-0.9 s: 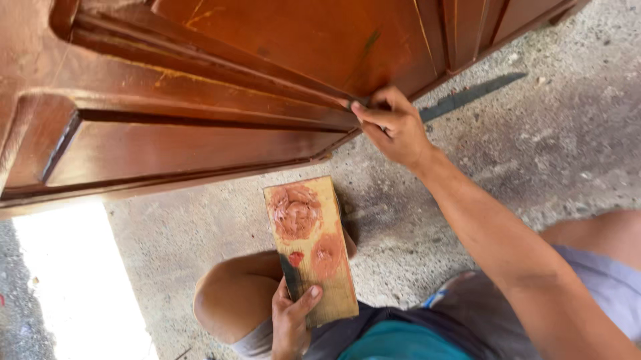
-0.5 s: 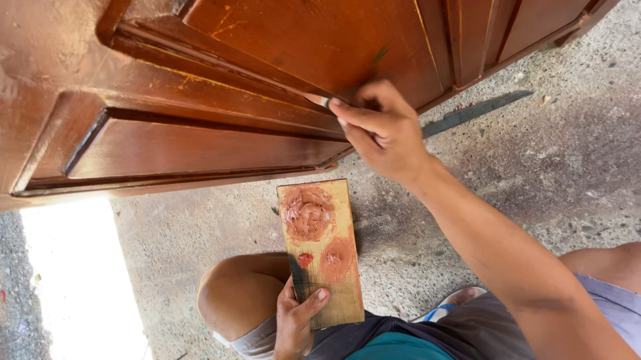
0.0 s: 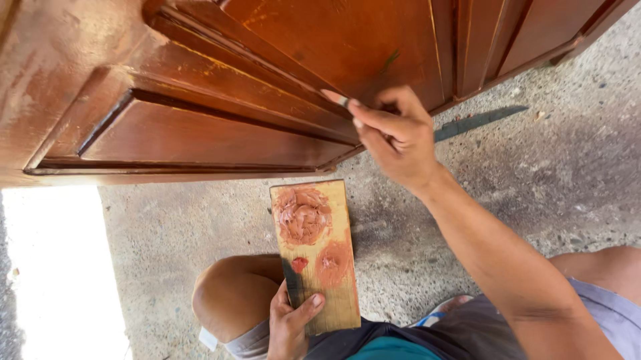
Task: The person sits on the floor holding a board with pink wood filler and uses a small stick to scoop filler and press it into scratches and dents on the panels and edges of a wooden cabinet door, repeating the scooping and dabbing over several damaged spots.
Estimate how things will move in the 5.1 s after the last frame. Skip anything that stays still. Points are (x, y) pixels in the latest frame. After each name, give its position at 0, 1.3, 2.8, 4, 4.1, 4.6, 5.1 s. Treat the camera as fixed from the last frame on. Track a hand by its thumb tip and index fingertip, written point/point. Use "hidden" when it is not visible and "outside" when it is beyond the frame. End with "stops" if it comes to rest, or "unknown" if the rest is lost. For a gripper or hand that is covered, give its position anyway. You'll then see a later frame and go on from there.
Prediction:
wooden board with pink filler: (314, 256) (308, 225) (337, 259) (336, 260) (335, 259) stops
small brush-like applicator stick: (345, 102) (353, 245) (383, 134) (376, 133) (368, 131) (373, 131) (384, 134)
left hand: (320, 294)/(314, 272) (319, 273)/(309, 260) (338, 289)/(334, 273) (335, 291)/(332, 270) stops
right hand: (361, 127)/(357, 115) (379, 258)/(361, 246) (382, 146)/(375, 136) (379, 145)/(374, 134) stops

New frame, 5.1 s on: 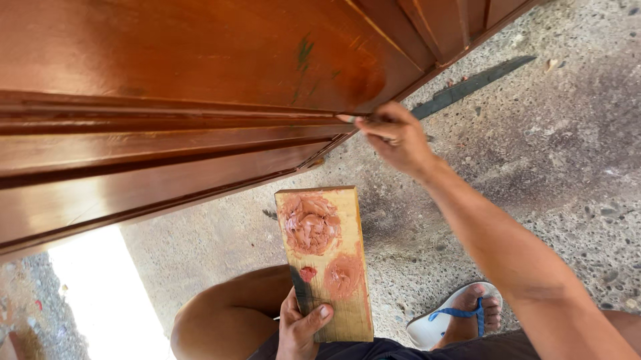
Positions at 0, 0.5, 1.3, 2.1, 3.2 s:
wooden board with pink filler: (324, 264) (323, 262) (357, 226) (432, 183) (348, 264)
small brush-like applicator stick: (356, 120) (355, 119) (410, 114) (480, 221) (362, 123)
left hand: (328, 304)/(323, 277) (327, 303)/(322, 276) (359, 270)/(351, 243) (426, 240)/(418, 218) (348, 295)/(345, 275)
right hand: (350, 129)/(340, 120) (356, 126)/(347, 117) (417, 123)/(403, 110) (507, 256)/(489, 230) (372, 131)/(363, 120)

